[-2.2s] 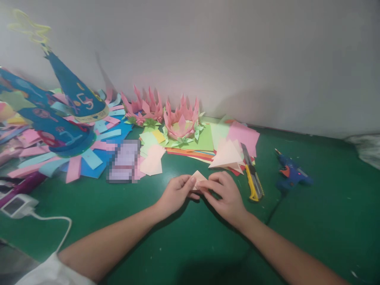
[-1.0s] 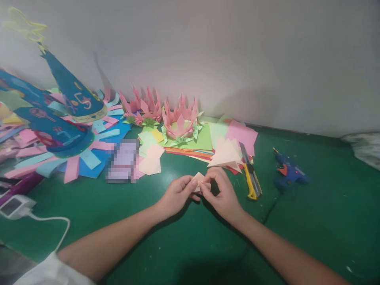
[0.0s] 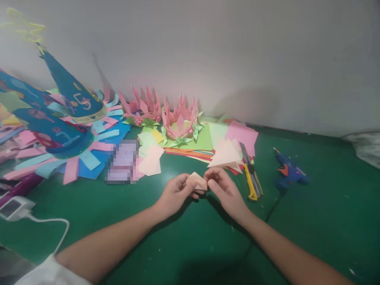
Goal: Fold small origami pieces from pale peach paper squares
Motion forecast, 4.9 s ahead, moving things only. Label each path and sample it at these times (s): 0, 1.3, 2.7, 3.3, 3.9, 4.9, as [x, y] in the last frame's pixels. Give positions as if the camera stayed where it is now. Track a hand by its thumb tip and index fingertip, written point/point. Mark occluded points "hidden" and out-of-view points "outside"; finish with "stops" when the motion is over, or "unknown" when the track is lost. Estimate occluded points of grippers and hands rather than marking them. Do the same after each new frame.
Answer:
small folded peach paper piece: [198, 182] [198, 189] [197, 187] [199, 187] [198, 188] [201, 193]
left hand: [199, 181]/[200, 186] [198, 186]/[190, 180] [194, 187]/[192, 183] [199, 186]/[196, 184] [197, 184]/[193, 183] [200, 189]/[197, 187]
right hand: [208, 181]/[206, 178] [203, 196]/[202, 192] [201, 194]/[198, 186] [203, 188]/[201, 186] [204, 193]/[198, 185] [205, 191]/[202, 186]

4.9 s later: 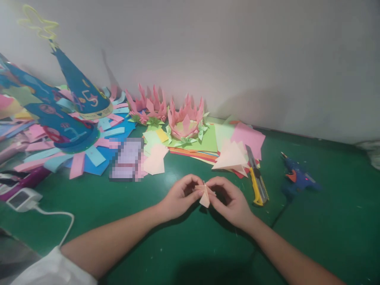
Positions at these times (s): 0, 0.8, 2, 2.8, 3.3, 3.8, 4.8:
small folded peach paper piece: [205, 195] [206, 194] [201, 193] [201, 195] [207, 199] [198, 183] [202, 193]
left hand: [205, 191]/[201, 188] [207, 199]/[204, 195] [203, 189]/[202, 190] [203, 187]/[201, 192] [208, 200]/[207, 191] [201, 185]/[197, 179] [204, 185]/[199, 190]
right hand: [209, 193]/[207, 187] [205, 194]/[210, 197] [204, 191]/[208, 194] [203, 192]/[211, 200] [207, 189]/[211, 200] [204, 190]/[206, 193] [207, 186]/[207, 190]

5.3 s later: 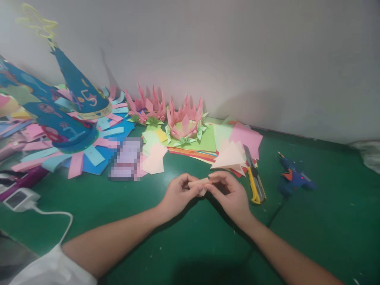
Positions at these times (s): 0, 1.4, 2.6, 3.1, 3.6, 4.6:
left hand: [204, 185]/[197, 187] [204, 186]/[197, 186] [202, 181]/[200, 183] [202, 181]/[198, 183] [204, 185]/[203, 188] [205, 191]/[195, 175]
right hand: [207, 185]/[210, 180] [209, 187]/[206, 190] [211, 188]/[201, 187] [210, 192]/[199, 188] [207, 186]/[208, 189] [205, 185]/[214, 195]

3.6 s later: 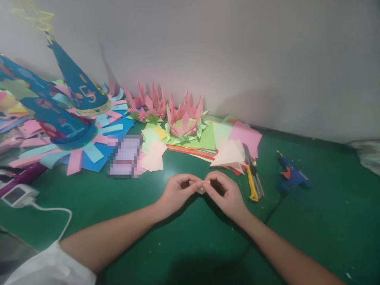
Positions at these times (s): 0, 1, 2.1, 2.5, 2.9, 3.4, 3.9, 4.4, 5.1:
left hand: [203, 183]/[202, 185] [204, 188]/[194, 173] [203, 190]/[200, 183] [202, 190]/[199, 184] [201, 188]/[200, 185] [202, 188]/[200, 182] [200, 187]/[201, 182] [201, 188]/[204, 184] [203, 191]/[193, 174]
right hand: [206, 184]/[207, 187] [204, 183]/[213, 192] [203, 185]/[210, 192] [202, 185]/[213, 193] [202, 184]/[213, 193] [203, 184]/[212, 192] [203, 183]/[214, 192] [203, 184]/[213, 193] [204, 185]/[214, 197]

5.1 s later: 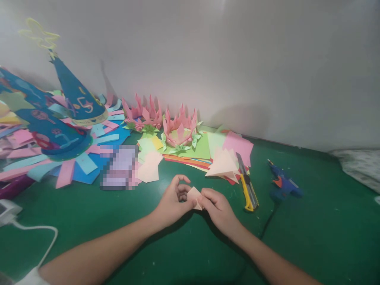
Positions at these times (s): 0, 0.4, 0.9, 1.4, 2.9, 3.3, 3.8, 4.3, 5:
small folded peach paper piece: [195, 198] [194, 196] [192, 194] [195, 193] [194, 188] [195, 190] [196, 192] stops
left hand: [198, 202]/[188, 184] [197, 201]/[187, 183] [197, 196]/[188, 183] [196, 192]/[188, 185] [192, 190]/[193, 188] [192, 192]/[195, 190] [193, 193]/[195, 190] [193, 193]/[196, 191] [196, 194]/[193, 194]
right hand: [199, 195]/[209, 207] [198, 197]/[208, 208] [196, 197]/[204, 205] [202, 192]/[201, 191] [199, 195]/[197, 196] [199, 191]/[199, 196] [200, 192]/[202, 197] stops

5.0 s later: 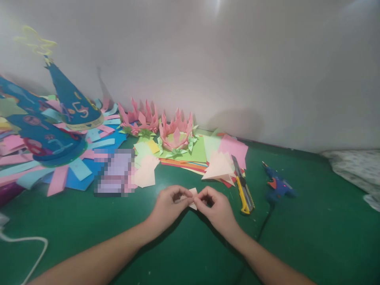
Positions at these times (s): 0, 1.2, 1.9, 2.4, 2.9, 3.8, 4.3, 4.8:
left hand: [193, 198]/[190, 198] [190, 194]/[181, 185] [192, 195]/[181, 187] [191, 195]/[180, 187] [190, 195]/[179, 187] [193, 196]/[179, 189] [196, 201]/[183, 186] [195, 199]/[184, 186]
right hand: [196, 198]/[199, 203] [194, 202]/[191, 204] [193, 203]/[190, 206] [194, 205]/[192, 207] [195, 204]/[190, 205] [195, 201]/[195, 204] [197, 198]/[201, 194] [197, 195]/[199, 196]

